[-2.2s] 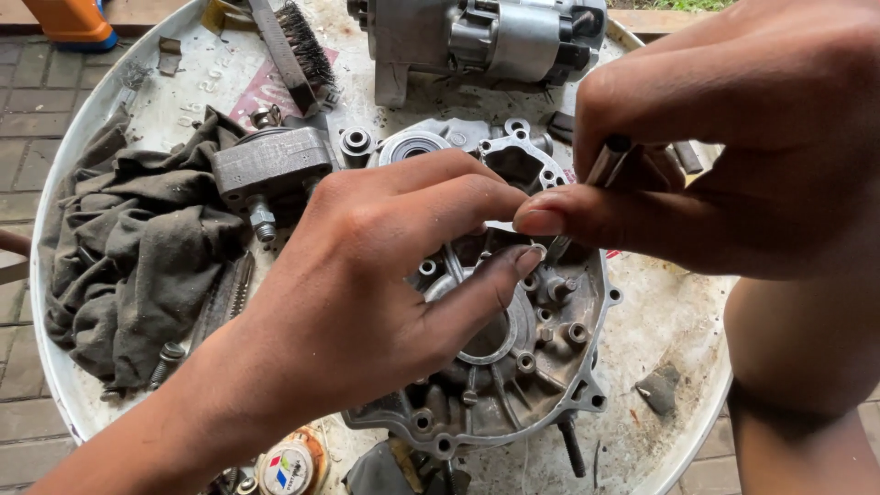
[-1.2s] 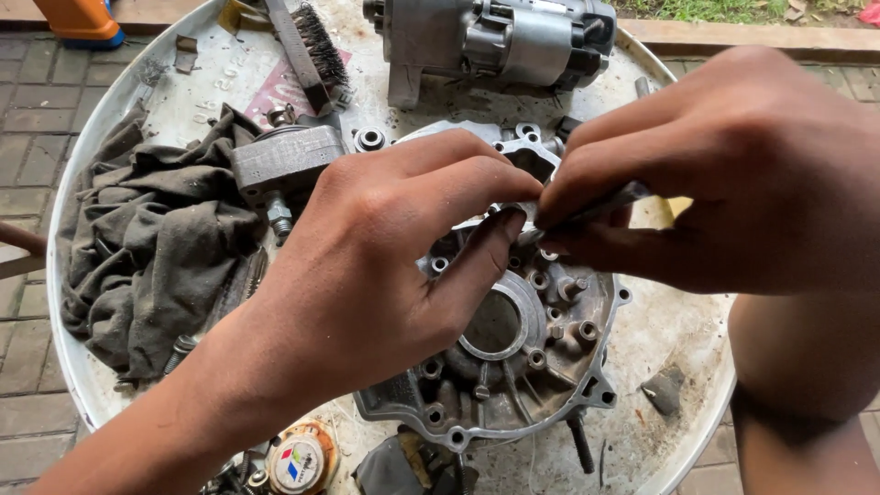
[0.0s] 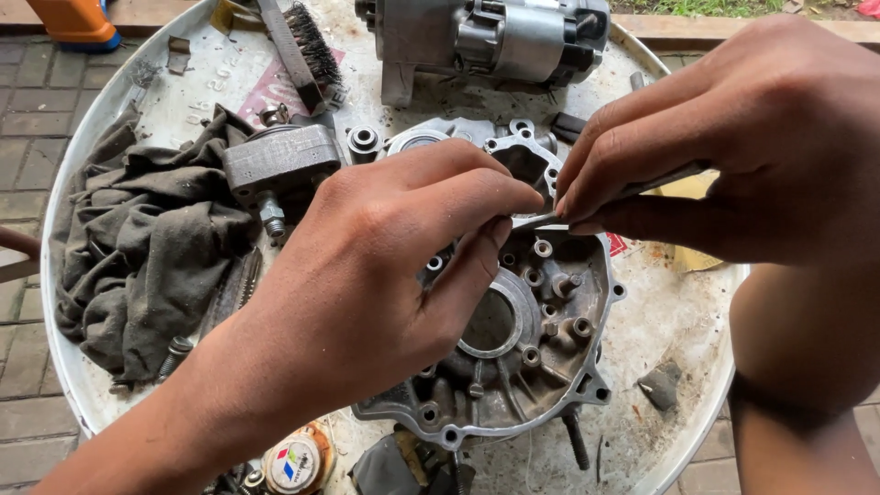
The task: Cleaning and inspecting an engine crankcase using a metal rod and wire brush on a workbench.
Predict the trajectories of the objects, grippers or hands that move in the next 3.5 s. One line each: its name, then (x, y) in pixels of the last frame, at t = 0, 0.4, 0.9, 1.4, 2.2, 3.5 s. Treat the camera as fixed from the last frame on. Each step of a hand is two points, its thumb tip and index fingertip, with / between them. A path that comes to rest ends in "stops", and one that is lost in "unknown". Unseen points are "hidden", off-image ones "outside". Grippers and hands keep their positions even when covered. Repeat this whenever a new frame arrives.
thin metal rod: (605, 197) (597, 190) (586, 199) (621, 301) (616, 314) (621, 322)
left hand: (501, 219)/(538, 202) (514, 232)/(543, 205) (571, 250)/(545, 215) (573, 280)/(590, 273) (619, 340)/(597, 301) (629, 370)/(629, 355)
right hand: (566, 234)/(572, 225) (560, 228)/(568, 215) (541, 238)/(620, 209) (513, 341)/(574, 311) (553, 325)/(666, 326) (643, 319)/(684, 307)

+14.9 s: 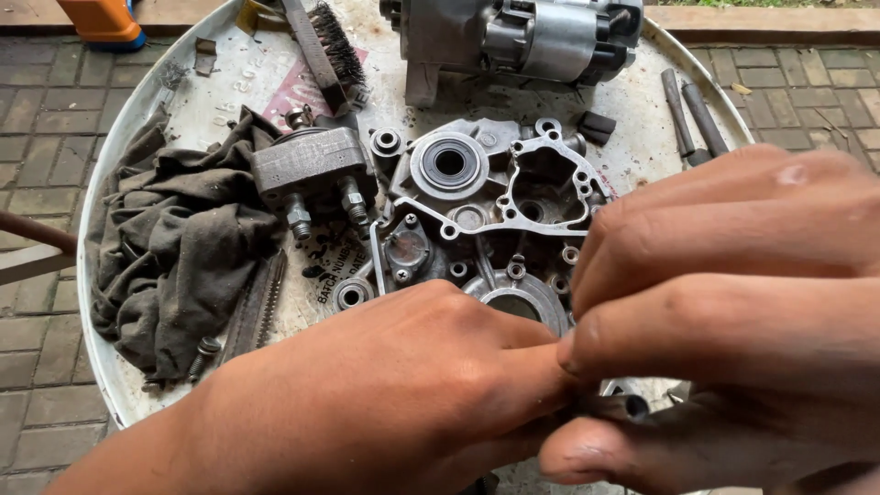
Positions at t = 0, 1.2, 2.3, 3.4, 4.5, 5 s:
thin metal rod: (594, 407) (594, 173) (688, 122) (661, 220) (497, 261) hidden
left hand: (557, 429)/(569, 399) (546, 276)/(546, 246) (644, 208)/(652, 132) (549, 277)/(489, 232) (448, 329)/(400, 308) (463, 347)/(397, 316)
right hand: (828, 283)/(854, 289) outside (627, 94)/(714, 88) (584, 227)/(644, 233) (470, 267)/(497, 246) unknown

